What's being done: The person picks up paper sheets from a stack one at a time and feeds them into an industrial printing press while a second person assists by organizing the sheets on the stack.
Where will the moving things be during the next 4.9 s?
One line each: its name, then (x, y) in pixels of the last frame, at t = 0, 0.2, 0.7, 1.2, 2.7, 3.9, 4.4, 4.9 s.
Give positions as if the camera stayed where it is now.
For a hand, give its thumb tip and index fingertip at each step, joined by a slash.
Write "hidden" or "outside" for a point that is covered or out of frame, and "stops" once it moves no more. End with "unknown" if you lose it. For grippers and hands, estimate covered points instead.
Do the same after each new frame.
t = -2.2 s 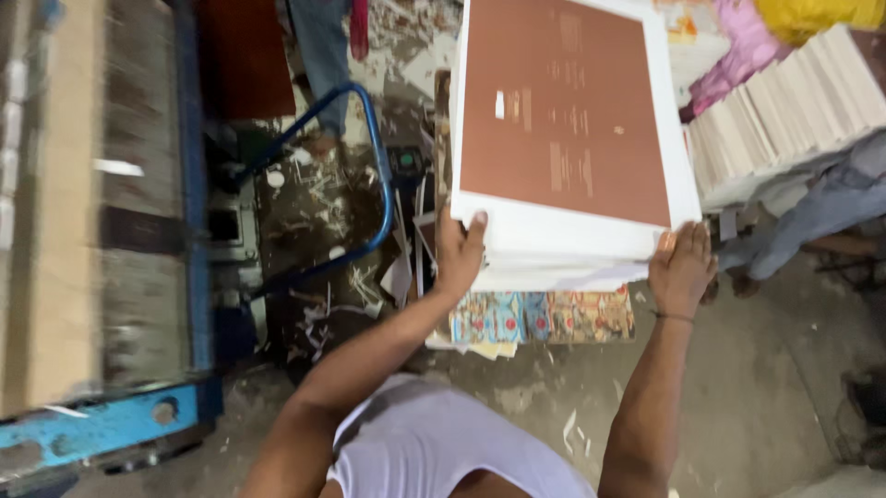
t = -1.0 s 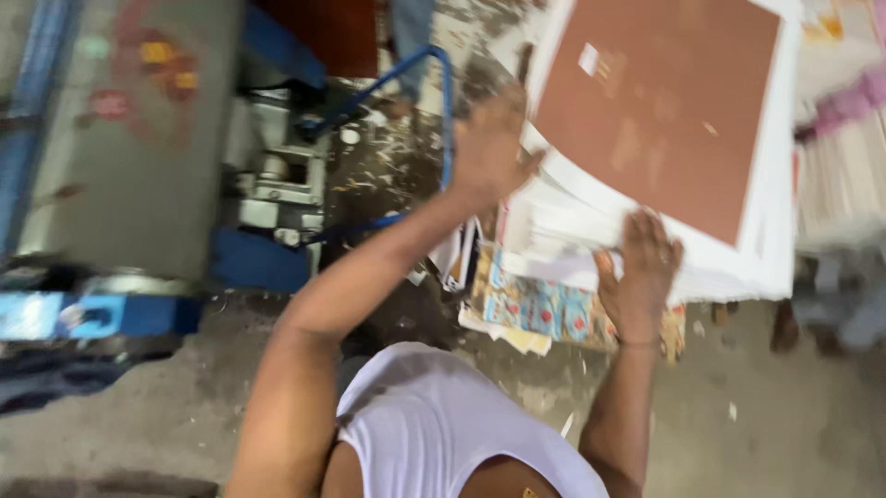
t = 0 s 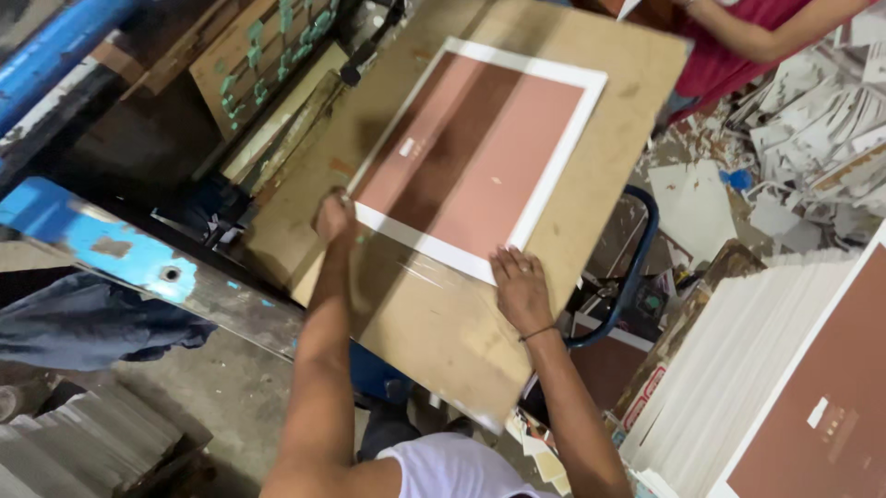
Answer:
brown printed sheet with white border: (473, 155) (430, 126) hidden hidden hidden hidden hidden hidden
brown printed sheet with white border: (838, 408) (838, 408) (838, 408) (857, 439) (372, 124) hidden (481, 234) hidden
brown printed sheet with white border: hidden hidden outside outside outside outside (753, 348) (483, 179)
left hand: (348, 202)/(343, 194) (298, 179)/(292, 172) (293, 303)/(298, 287) outside/(758, 485) (241, 181)/(235, 181) outside (507, 350)/(529, 328) (347, 198)/(351, 201)
right hand: (506, 282)/(497, 256) (500, 332)/(507, 316) (551, 492)/(547, 464) outside (521, 390)/(532, 381) outside outside (507, 322)/(509, 299)

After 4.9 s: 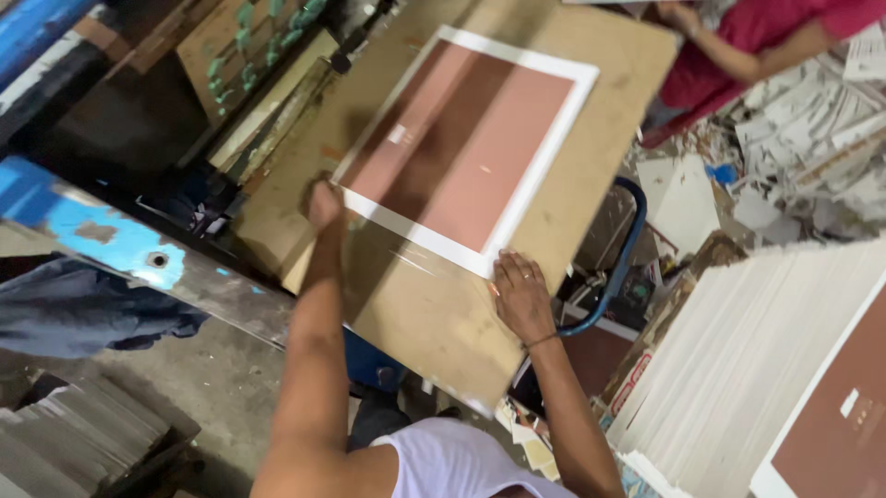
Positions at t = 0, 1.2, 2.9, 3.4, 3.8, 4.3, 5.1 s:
brown printed sheet with white border: (847, 415) (854, 398) hidden hidden hidden (466, 251) hidden
brown printed sheet with white border: hidden hidden outside outside outside (832, 385) (365, 127)
left hand: (328, 177)/(332, 182) (773, 424)/(765, 377) unknown
right hand: (496, 284)/(497, 261) outside (558, 443)/(562, 445) outside outside outside (488, 334)/(498, 320)

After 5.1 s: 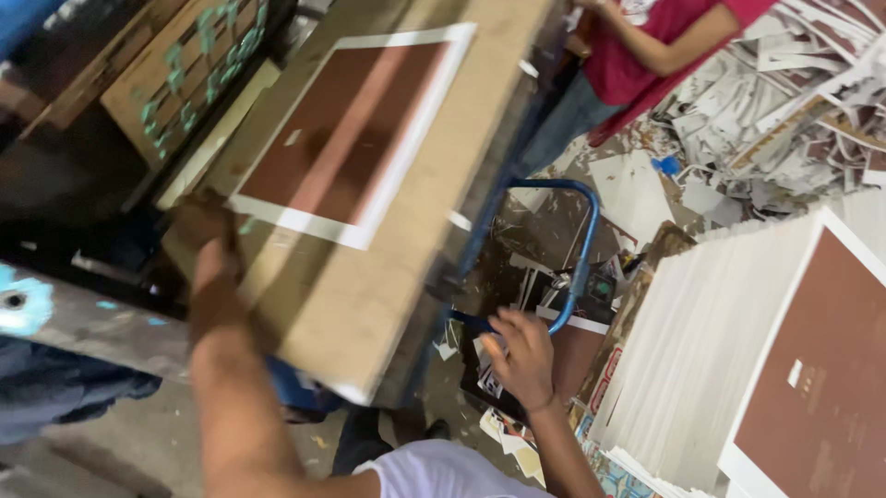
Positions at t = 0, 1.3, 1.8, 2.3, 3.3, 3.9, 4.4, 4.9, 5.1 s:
brown printed sheet with white border: (346, 131) hidden (481, 179) hidden hidden hidden hidden hidden hidden
brown printed sheet with white border: (831, 380) outside (646, 235) (399, 161) hidden hidden (502, 74) hidden hidden
brown printed sheet with white border: hidden hidden (830, 402) (830, 402) outside outside (500, 216) (361, 158) hidden
left hand: (209, 191)/(205, 193) (836, 494)/(844, 444) (458, 304)/(468, 283) (257, 208)/(257, 205) outside/(793, 482) (790, 496)/(819, 454) (361, 264)/(367, 248) (202, 214)/(205, 206) (132, 331)/(134, 309)
right hand: (488, 339)/(497, 324) outside (641, 438)/(652, 416) (464, 334)/(461, 317) outside outside (527, 361)/(518, 333) (484, 400)/(494, 394) (515, 448)/(517, 442)

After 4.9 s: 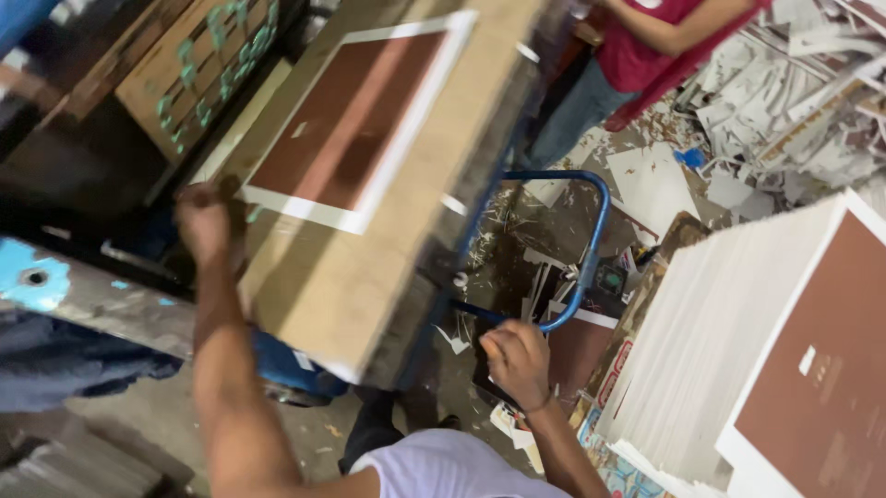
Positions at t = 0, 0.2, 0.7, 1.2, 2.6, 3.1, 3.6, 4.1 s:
brown printed sheet with white border: (828, 367) (828, 367) (855, 341) (859, 342) (879, 349) outside outside (772, 287)
left hand: (205, 182)/(209, 176) (145, 280)/(144, 258) (705, 402)/(722, 363) (797, 411)/(780, 347) (777, 419)/(765, 375) (790, 432)/(768, 359) outside (534, 333)/(552, 310)
right hand: (482, 340)/(492, 333) (518, 388)/(520, 383) outside (773, 479)/(833, 464) (881, 491)/outside (855, 480)/(863, 481) outside (739, 496)/(762, 471)

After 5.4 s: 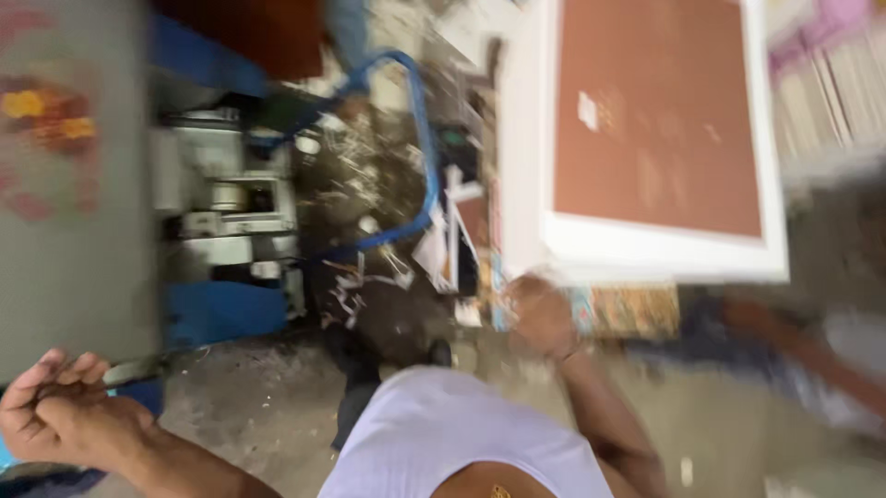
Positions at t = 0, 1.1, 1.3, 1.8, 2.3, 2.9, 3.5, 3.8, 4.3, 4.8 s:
brown printed sheet with white border: (658, 111) (685, 194) (467, 100) (224, 156) hidden hidden (146, 185) (146, 185) hidden hidden
brown printed sheet with white border: hidden hidden (656, 173) (656, 173) (702, 181) (707, 159) (631, 146) (373, 116) (177, 168) hidden
left hand: (60, 387)/(41, 365) (540, 241)/(552, 206) (308, 244)/(312, 221) (134, 273)/(122, 266) (203, 245)/(164, 221) (612, 262)/(590, 229) (479, 245)/(488, 212) (251, 263)/(250, 244) (51, 285)/(55, 285) outside
right hand: (525, 305)/(519, 290) (687, 305)/(715, 284) (528, 283)/(524, 257) (361, 255)/(339, 240) (709, 297)/(702, 273) (826, 279)/(858, 259) (660, 319)/(674, 301) (458, 284)/(443, 258) (319, 298)/(316, 283) (560, 343)/(555, 330)

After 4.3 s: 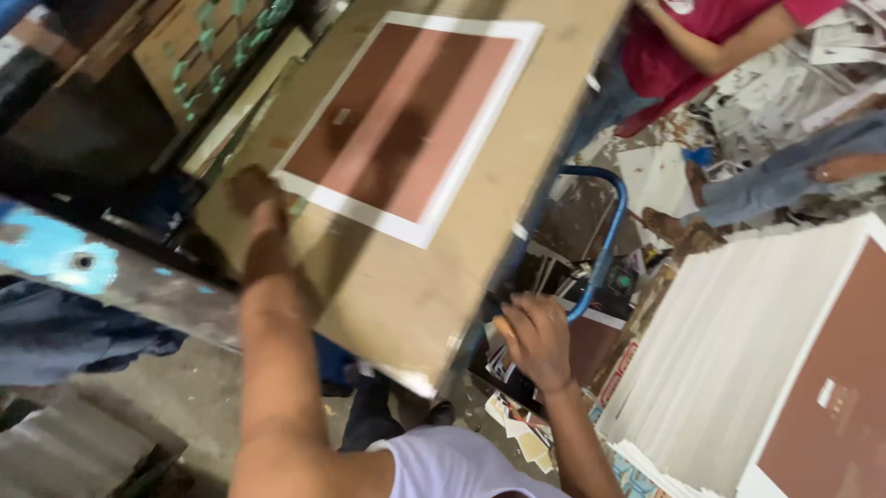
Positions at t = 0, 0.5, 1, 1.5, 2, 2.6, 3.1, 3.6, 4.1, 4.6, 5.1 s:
brown printed sheet with white border: (401, 122) hidden hidden hidden (514, 105) hidden hidden hidden hidden hidden hidden
brown printed sheet with white border: (838, 394) (838, 394) (838, 394) outside (613, 194) (360, 120) (360, 120) (360, 120) (360, 120) (360, 120) hidden
brown printed sheet with white border: hidden hidden hidden outside outside outside outside outside outside (512, 172) (336, 128)
left hand: (265, 166)/(265, 166) (188, 279)/(197, 264) (753, 440)/(755, 388) outside (443, 258)/(449, 244) (218, 175)/(225, 170) (626, 470)/(655, 451) (829, 477)/(808, 405) (716, 436)/(763, 417) (389, 211)/(392, 201) (184, 230)/(185, 215)
right hand: (501, 322)/(509, 310) (684, 492)/(685, 476) outside outside (619, 387)/(616, 352) (549, 359)/(554, 340) (621, 443)/(610, 413) outside outside (542, 303)/(540, 273) (544, 372)/(552, 369)

